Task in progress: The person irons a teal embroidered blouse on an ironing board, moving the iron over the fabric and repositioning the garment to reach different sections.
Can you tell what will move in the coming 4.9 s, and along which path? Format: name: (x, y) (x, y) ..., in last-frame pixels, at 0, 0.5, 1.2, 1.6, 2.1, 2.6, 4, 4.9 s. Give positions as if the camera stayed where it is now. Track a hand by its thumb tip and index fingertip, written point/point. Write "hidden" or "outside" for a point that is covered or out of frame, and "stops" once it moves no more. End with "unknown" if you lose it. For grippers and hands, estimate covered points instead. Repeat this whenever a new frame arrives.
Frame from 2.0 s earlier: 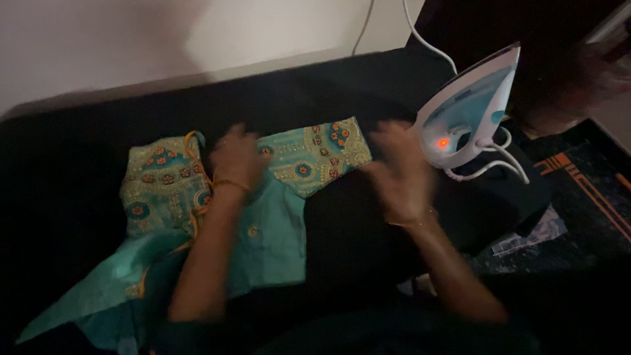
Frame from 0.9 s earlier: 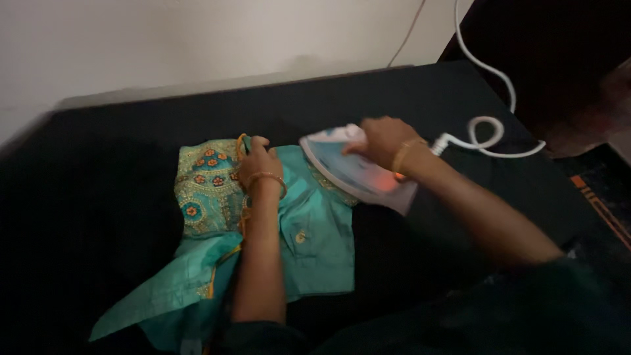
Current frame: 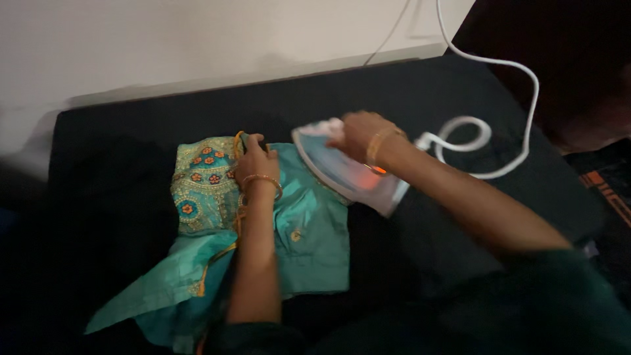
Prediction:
white and blue steam iron: (351, 164) (386, 178) (390, 178) (335, 143) (397, 212) (342, 150) (356, 164) (463, 160)
left hand: (272, 150)/(258, 140) (272, 152)/(261, 140) (268, 152)/(260, 140) (270, 153)/(262, 140) (268, 153)/(262, 143) (273, 151)/(266, 141) (266, 147)/(261, 141) (293, 153)/(262, 146)
right hand: (329, 146)/(353, 141) (366, 157)/(386, 145) (374, 167)/(395, 153) (307, 123)/(330, 119) (379, 195)/(402, 180) (323, 128)/(339, 124) (335, 147)/(357, 136) (446, 137)/(470, 140)

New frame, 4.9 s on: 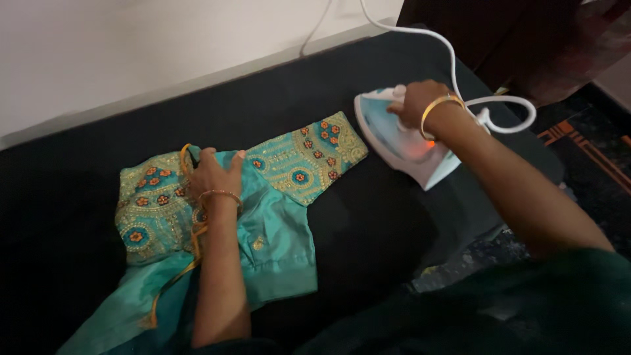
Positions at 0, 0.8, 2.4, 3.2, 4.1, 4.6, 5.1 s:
white and blue steam iron: (406, 134) (403, 81) (386, 101) (386, 101) (337, 205) (313, 229) (297, 191)
teal embroidered blouse: (222, 225) (222, 225) (146, 133) (241, 194) (233, 194) stops
left hand: (243, 154)/(211, 153) (249, 169)/(206, 156) (82, 149)/(76, 141) (284, 220)/(279, 195) (264, 170)/(251, 163) (256, 167)/(248, 160) (247, 169)/(238, 157)
right hand: (390, 113)/(413, 113) (402, 99)/(423, 98) unknown

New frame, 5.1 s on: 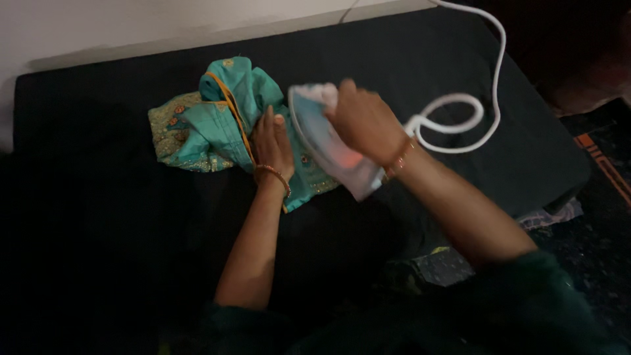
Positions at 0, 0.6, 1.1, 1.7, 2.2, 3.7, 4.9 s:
white and blue steam iron: (335, 136) (363, 208) (359, 131) (422, 140) (350, 118) (357, 158) (428, 41)
left hand: (276, 115)/(266, 105) (247, 121)/(254, 99) (245, 124)/(247, 100) (244, 120)/(250, 100) (251, 119)/(253, 102) (263, 121)/(259, 104) (317, 148)/(295, 116)
right hand: (324, 116)/(342, 107) (357, 202)/(376, 187) (353, 105)/(373, 100) (420, 125)/(428, 116) (340, 98)/(360, 86) (350, 142)/(372, 129) (436, 12)/(450, 10)

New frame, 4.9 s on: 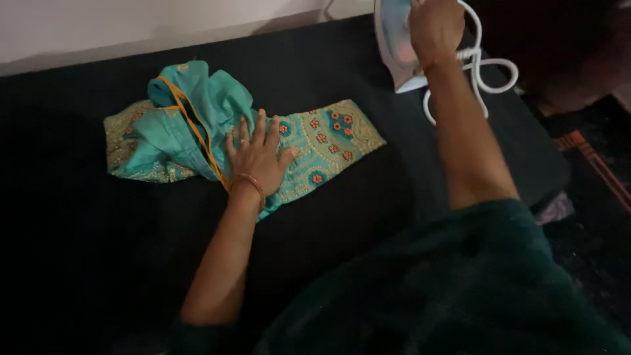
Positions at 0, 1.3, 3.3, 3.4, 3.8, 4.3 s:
white and blue steam iron: (409, 39) (431, 52) (428, 77) stops
teal embroidered blouse: (237, 138) (267, 115) (87, 69) (203, 93) (223, 150) (222, 141)
left hand: (297, 147)/(276, 115) (138, 25)/(190, 22) (93, 92)/(95, 88) (173, 135)/(174, 138) (272, 198)/(269, 170) (302, 154)/(286, 124)
right hand: (415, 11)/(430, 9) (419, 92)/(444, 74) unknown

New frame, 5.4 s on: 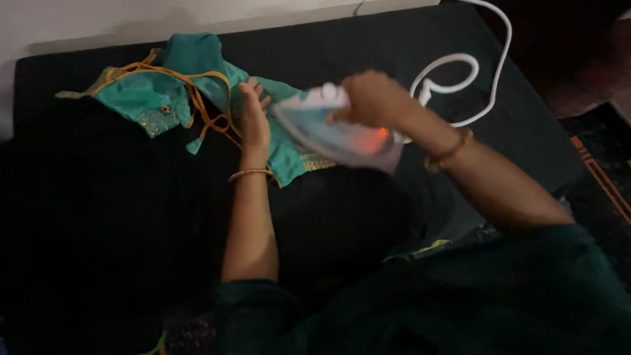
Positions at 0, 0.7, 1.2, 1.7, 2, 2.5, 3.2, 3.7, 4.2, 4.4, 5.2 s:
white and blue steam iron: (340, 126) (343, 107) (423, 123) (354, 104) (354, 170) (427, 123) (427, 40) (467, 53) (459, 64) (456, 66) (463, 60)
teal embroidered blouse: (237, 108) (237, 108) (237, 108) (237, 108) (237, 108) (237, 108) (237, 108) (237, 108) (237, 108) (237, 108) (235, 124)
left hand: (242, 86)/(252, 77) (243, 90)/(246, 81) (340, 115)/(324, 104) (274, 90)/(270, 64) (225, 87)/(239, 57) (355, 128)/(327, 101) (362, 143)/(337, 109) (358, 143)/(333, 109) (354, 153)/(326, 118) (354, 161)/(324, 121) (284, 218)/(227, 159)
right hand: (329, 123)/(349, 105) (335, 89)/(362, 77) (418, 109)/(441, 108) (344, 96)/(364, 79) (348, 164)/(364, 141) (419, 107)/(447, 104) (421, 15)/(447, 13) (459, 74)/(487, 73) (450, 101)/(478, 88) (445, 105)/(465, 94) (315, 80)/(308, 78)

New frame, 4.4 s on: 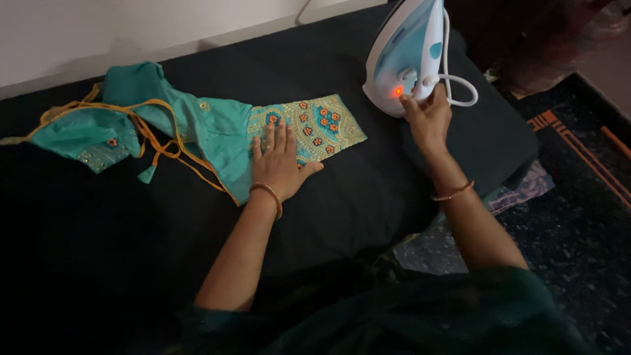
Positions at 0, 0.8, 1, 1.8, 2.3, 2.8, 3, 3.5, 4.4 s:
white and blue steam iron: (406, 59) (400, 54) (400, 54) (400, 54) (400, 54) (407, 47) (397, 53) (297, 124) (280, 137)
teal embroidered blouse: (199, 128) (177, 144) (89, 269) (185, 188) (221, 183) stops
left hand: (321, 163)/(288, 127) (253, 228)/(187, 178) (253, 237)/(195, 210) (116, 154)/(103, 156) (253, 122)/(228, 90) (259, 131)/(246, 112) (248, 130)/(233, 116) (229, 123)/(224, 113) (207, 108)/(195, 106)
right hand: (402, 97)/(420, 84) (230, 95)/(216, 95) (17, 212)/outside (312, 85)/(318, 85) (310, 134)/(312, 101) (403, 83)/(426, 67) (401, 64)/(415, 59) (284, 111)/(308, 93) (264, 123)/(284, 105)

